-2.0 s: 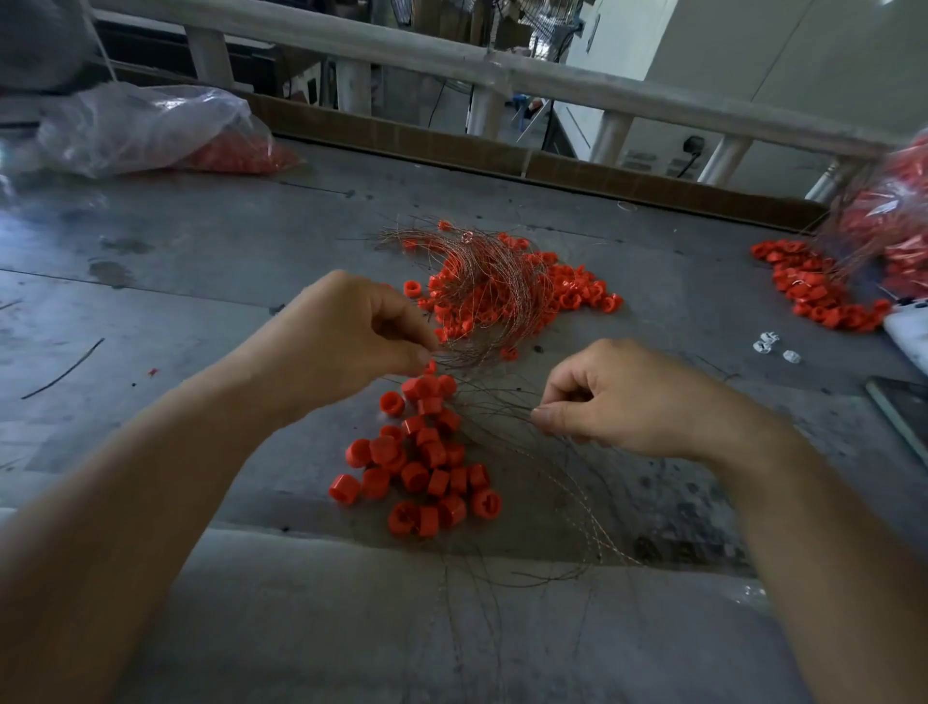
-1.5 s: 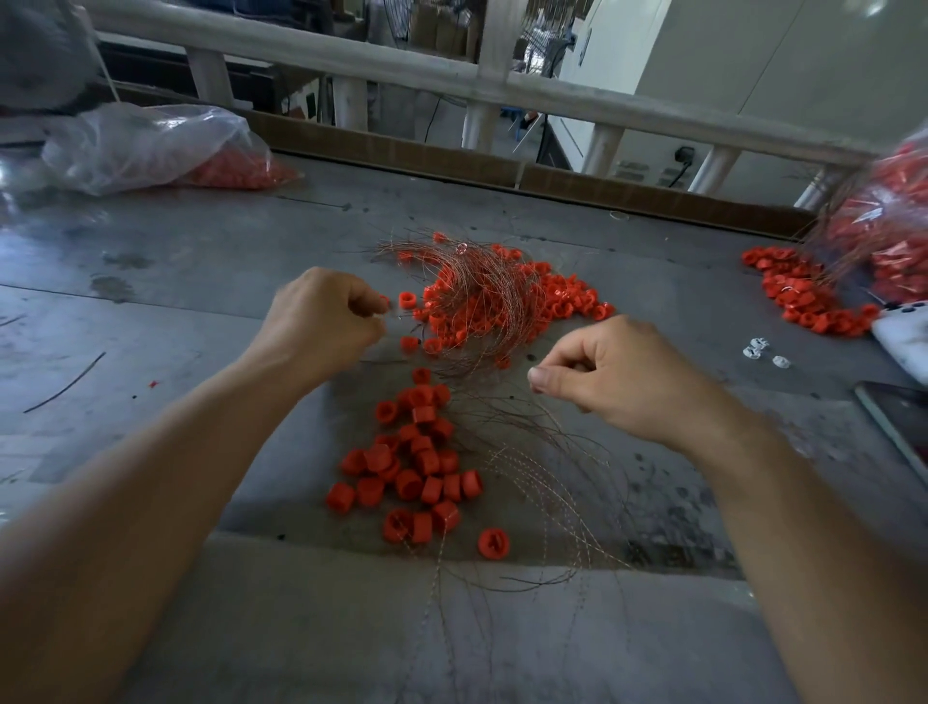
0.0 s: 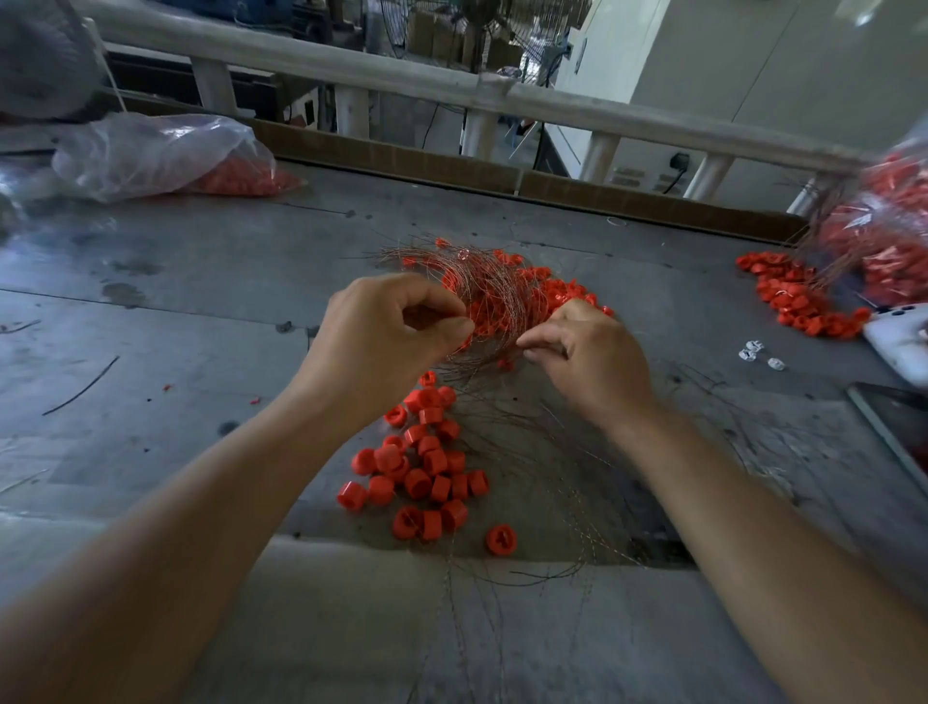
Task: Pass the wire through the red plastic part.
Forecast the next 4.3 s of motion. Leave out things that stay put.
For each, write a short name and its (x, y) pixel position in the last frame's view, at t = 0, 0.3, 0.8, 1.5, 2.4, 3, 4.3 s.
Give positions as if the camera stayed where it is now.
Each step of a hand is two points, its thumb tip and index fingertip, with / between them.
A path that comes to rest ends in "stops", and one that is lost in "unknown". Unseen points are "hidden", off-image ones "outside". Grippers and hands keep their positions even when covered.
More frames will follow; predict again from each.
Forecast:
red plastic seal with wire: (460, 321) (469, 314) (467, 325) (487, 341) (509, 318) (509, 321) (507, 330)
left hand: (473, 321)/(478, 315) (477, 321)/(485, 310) (478, 352)/(494, 308) (509, 369)/(505, 337) (483, 346)/(525, 317) (481, 350)/(524, 296) (490, 352)/(523, 330)
right hand: (521, 345)/(515, 333) (552, 318)/(542, 300) (739, 238)/(742, 225) (510, 336)/(504, 334) (532, 326)/(527, 337) (539, 326)/(534, 339) (509, 361)/(515, 353)

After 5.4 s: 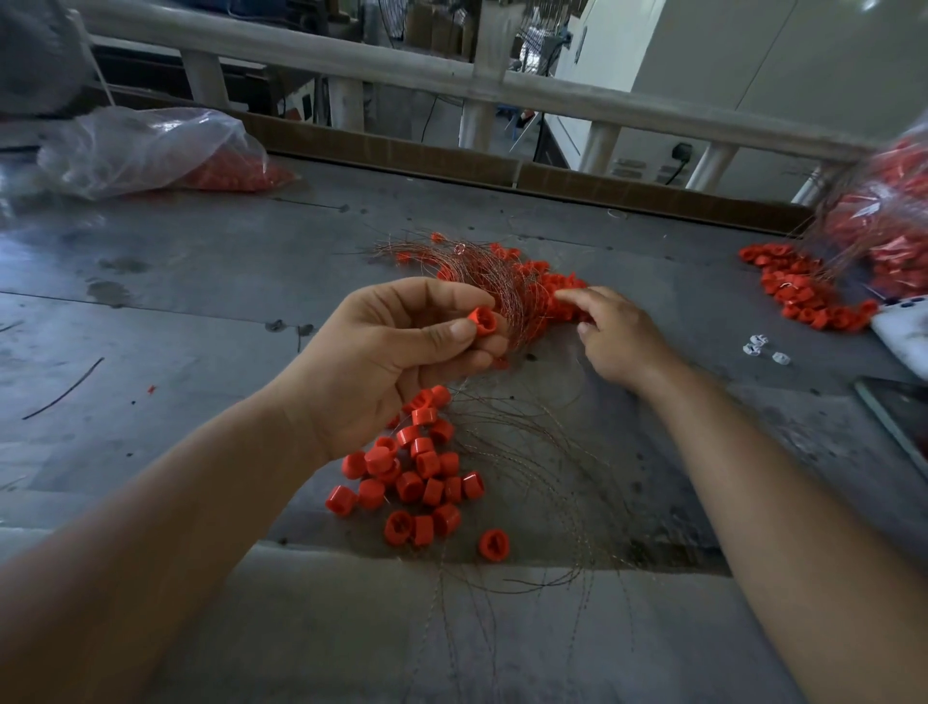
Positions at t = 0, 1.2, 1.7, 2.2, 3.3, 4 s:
red plastic seal with wire: (481, 321) (482, 333) (484, 336) (478, 335) (487, 348) (491, 349)
small red plastic insert: hidden (549, 305) (505, 331) (496, 333) (493, 348) (496, 349)
left hand: (468, 339)/(500, 319) (469, 352)/(495, 327) (475, 355)/(503, 333) (471, 352)/(493, 327) (482, 367)/(516, 346) (485, 365)/(517, 353)
right hand: (579, 319)/(554, 286) (534, 325)/(540, 283) (491, 353)/(494, 313) (489, 355)/(484, 310) (481, 359)/(485, 314) (477, 361)/(487, 328)

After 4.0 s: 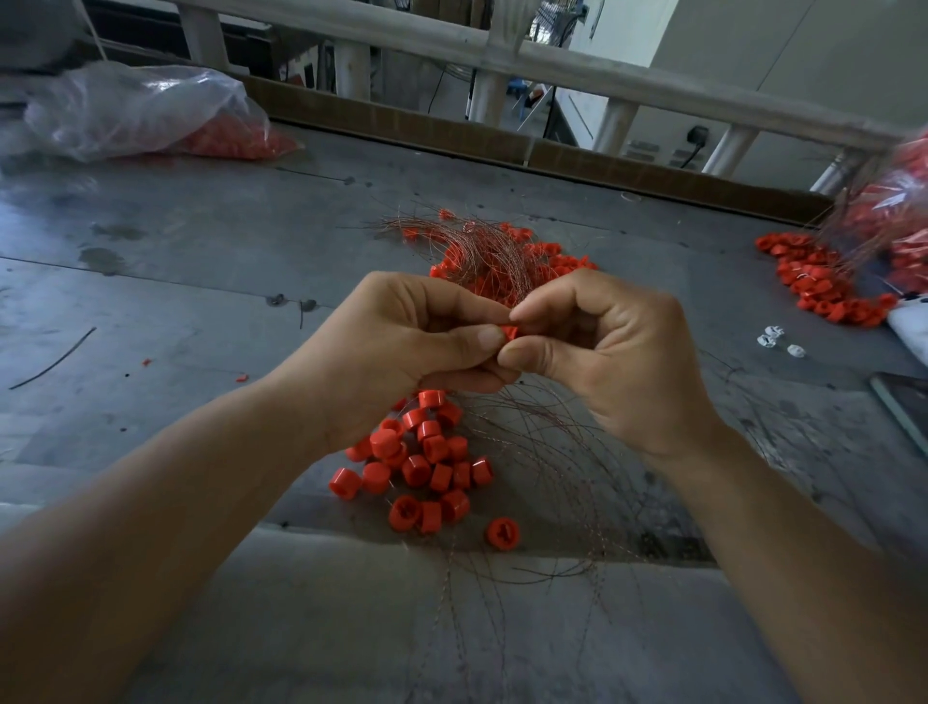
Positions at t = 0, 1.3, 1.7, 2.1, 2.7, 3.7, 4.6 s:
red plastic seal with wire: (508, 332) hidden (481, 316) (470, 316) (439, 357) hidden hidden
left hand: (500, 350)/(534, 338) (524, 362)/(537, 303) (490, 306)/(522, 274) (471, 321)/(480, 305) (444, 373)/(453, 350) (412, 292)/(437, 291) (424, 310)/(424, 314)
right hand: (493, 345)/(504, 310) (458, 385)/(464, 312) (485, 384)/(473, 317) (507, 334)/(516, 347) (516, 367)/(528, 375) (494, 394)/(516, 400) (492, 399)/(511, 404)

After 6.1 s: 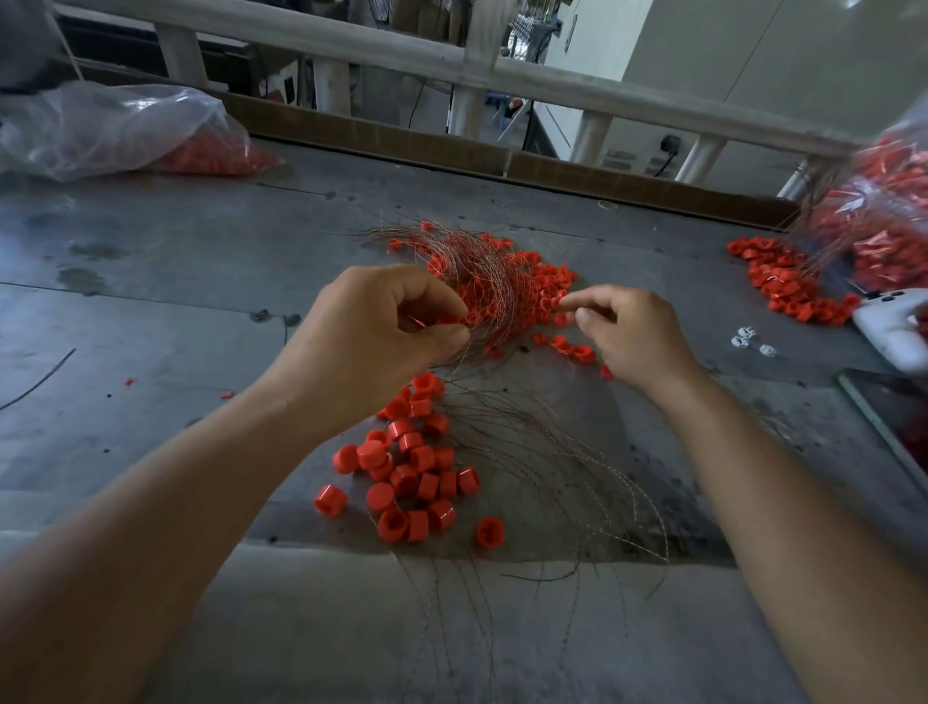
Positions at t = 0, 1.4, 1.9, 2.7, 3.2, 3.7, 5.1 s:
red plastic seal with wire: (447, 321) (483, 331) (479, 312) (491, 315) (488, 314) (500, 316) (494, 321)
left hand: (470, 335)/(476, 318) (492, 359)/(513, 316) (482, 336)/(510, 297) (480, 347)/(512, 303) (469, 340)/(515, 296) (488, 344)/(530, 308) (478, 347)/(514, 325)
right hand: (581, 304)/(556, 296) (531, 303)/(530, 300) (523, 310)/(522, 304) (512, 325)/(508, 325) (513, 326)/(511, 323) (489, 360)/(517, 321) (571, 303)/(571, 307)

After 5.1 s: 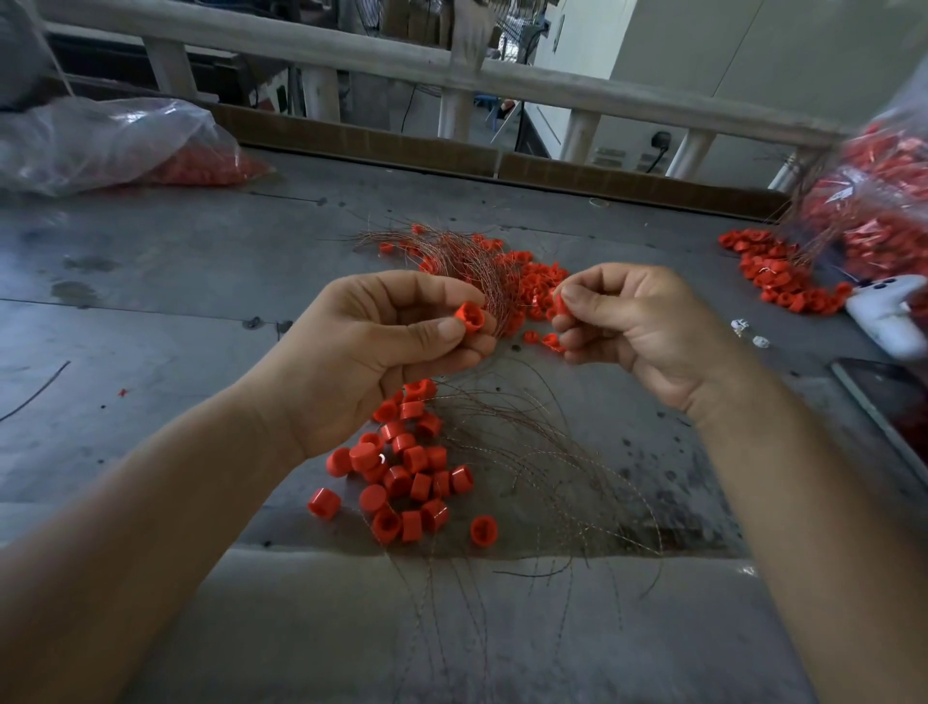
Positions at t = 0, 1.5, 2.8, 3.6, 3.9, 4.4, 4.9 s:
red plastic seal with wire: (470, 316) (463, 330) (482, 361) hidden hidden (428, 290) (414, 276)
small red plastic insert: (560, 303) (474, 329) hidden hidden hidden hidden hidden
left hand: (455, 343)/(489, 320) (458, 354)/(475, 321) (472, 379)/(498, 329) (518, 369)/(513, 285) (495, 356)/(511, 297) (441, 311)/(461, 225) (405, 282)/(414, 255)
right hand: (551, 297)/(551, 301) (462, 344)/(460, 305) (463, 384)/(445, 351) (444, 370)/(458, 360) (448, 374)/(446, 320) (484, 322)/(467, 313) (519, 280)/(505, 312)

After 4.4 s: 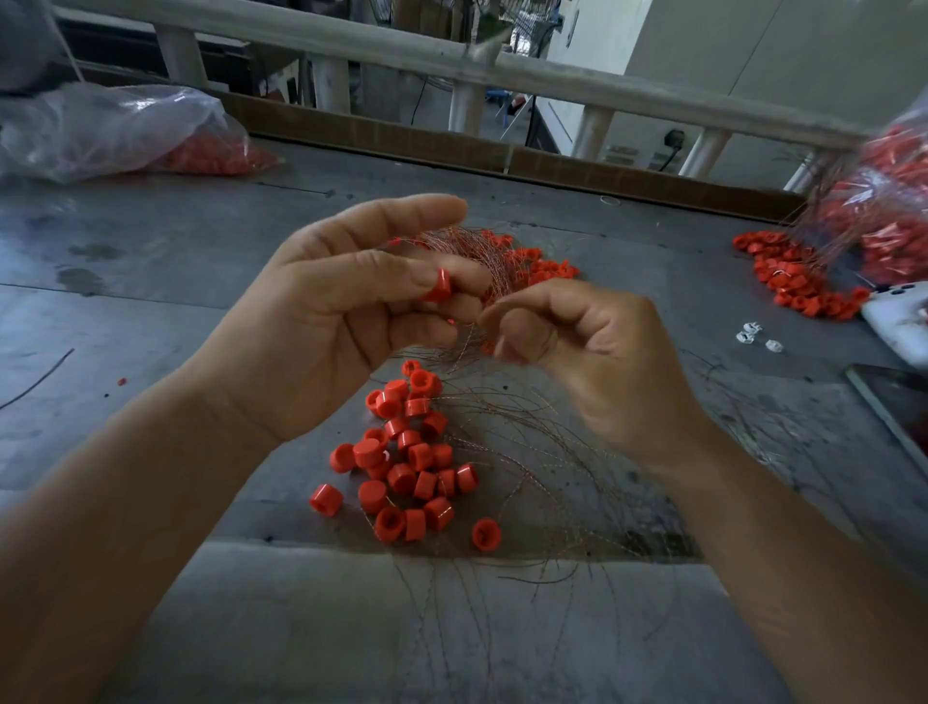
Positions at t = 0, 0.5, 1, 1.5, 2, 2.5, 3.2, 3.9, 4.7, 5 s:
red plastic seal with wire: (438, 286) (424, 272) (436, 389) hidden hidden hidden hidden hidden hidden hidden
red plastic seal with wire: hidden hidden hidden hidden hidden hidden (408, 272) (392, 298) (426, 306) (436, 312)
left hand: (451, 308)/(473, 220) (415, 278)/(424, 250) (439, 413)/(439, 402) (381, 315)/(396, 321) (391, 318)/(413, 289) (350, 259)/(381, 238) (414, 265)/(413, 261) (383, 269)/(383, 275) (431, 314)/(432, 302) (440, 319)/(438, 304)
right hand: (494, 320)/(477, 311) (531, 278)/(516, 311) (496, 400)/(513, 418) (495, 365)/(522, 386) (505, 361)/(529, 378) (505, 363)/(531, 379) (493, 373)/(519, 389) (492, 371)/(515, 385) (477, 349)/(460, 341) (478, 339)/(463, 321)

